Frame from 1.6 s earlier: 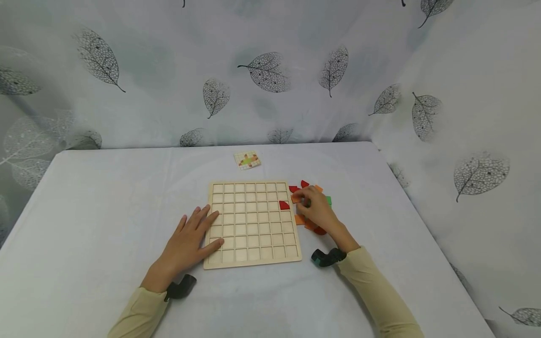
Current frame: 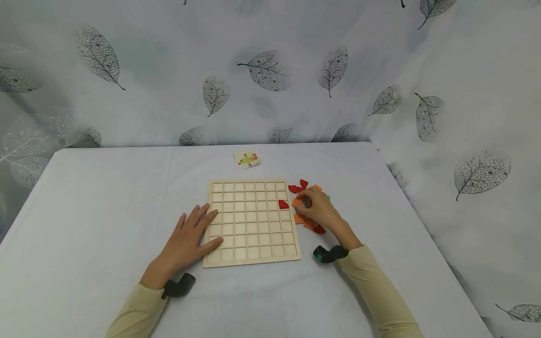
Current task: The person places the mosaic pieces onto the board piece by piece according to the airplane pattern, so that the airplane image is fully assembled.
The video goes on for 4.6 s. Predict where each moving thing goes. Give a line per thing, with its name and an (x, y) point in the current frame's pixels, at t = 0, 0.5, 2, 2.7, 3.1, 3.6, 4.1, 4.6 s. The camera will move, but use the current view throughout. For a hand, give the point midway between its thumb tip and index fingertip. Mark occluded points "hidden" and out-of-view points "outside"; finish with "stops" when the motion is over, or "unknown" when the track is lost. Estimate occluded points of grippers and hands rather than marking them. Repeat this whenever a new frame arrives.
orange square tile: (297, 203) (297, 203) (292, 212) (286, 214) stops
right hand: (298, 204) (299, 204) (293, 213) (287, 216) (287, 218) (288, 216) (292, 213) (295, 206)

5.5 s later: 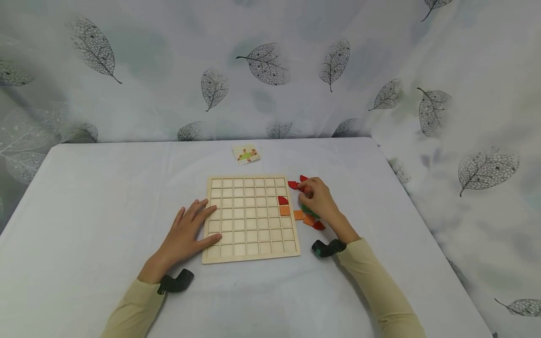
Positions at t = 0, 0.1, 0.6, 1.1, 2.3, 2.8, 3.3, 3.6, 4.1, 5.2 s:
red quarter-circle tile: (302, 187) (302, 187) (300, 190) (300, 190) (298, 201) (292, 210) (288, 220) stops
right hand: (301, 192) (301, 192) (300, 192) (300, 192) (298, 204) (295, 212) (290, 224) (289, 226) (289, 225) (285, 224)

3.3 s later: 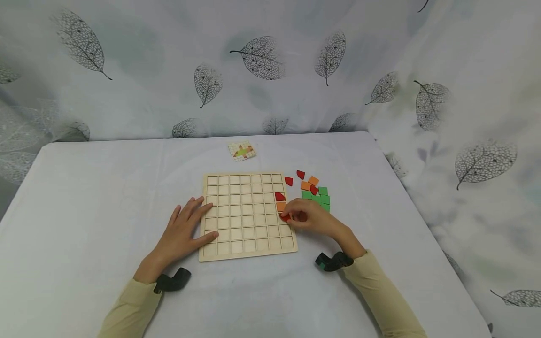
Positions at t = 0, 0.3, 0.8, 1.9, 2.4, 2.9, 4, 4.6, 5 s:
right hand: (287, 221) (286, 223) (285, 222) (282, 221) (282, 220) (285, 219) (295, 211) stops

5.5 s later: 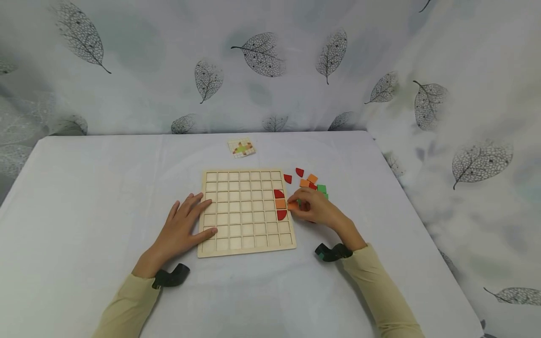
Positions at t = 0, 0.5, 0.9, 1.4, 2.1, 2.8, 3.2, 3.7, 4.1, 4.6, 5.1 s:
orange square tile: (292, 207) (287, 207) (283, 207) (277, 208) (272, 207) stops
right hand: (292, 208) (287, 210) (283, 209) (277, 210) (272, 209) (272, 210) (274, 209) (282, 205) (290, 203) (297, 196) (303, 191)

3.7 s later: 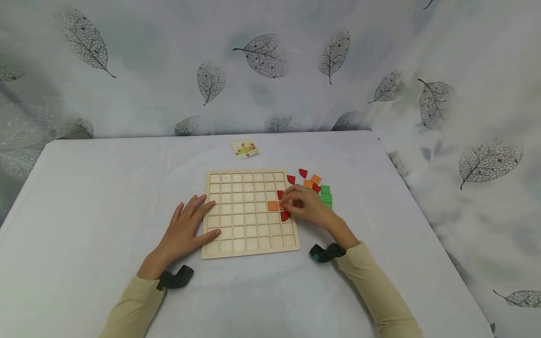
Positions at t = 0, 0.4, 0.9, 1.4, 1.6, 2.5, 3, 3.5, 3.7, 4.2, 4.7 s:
right hand: (285, 206) (293, 204) (300, 198) (306, 192) (308, 191) stops

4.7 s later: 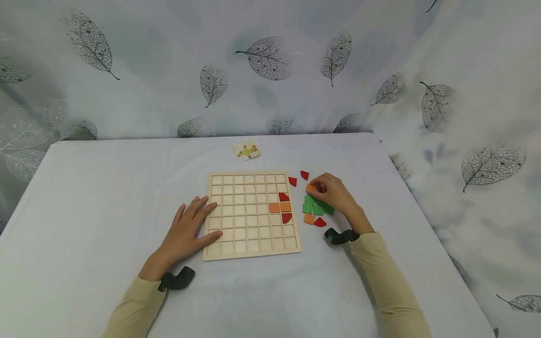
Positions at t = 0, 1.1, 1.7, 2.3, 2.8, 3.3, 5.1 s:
orange square tile: (310, 189) (303, 198) (297, 203) (290, 210) (284, 215) (279, 218) (276, 218)
right hand: (311, 190) (304, 200) (298, 205) (292, 213) (284, 217) (279, 220) (291, 212)

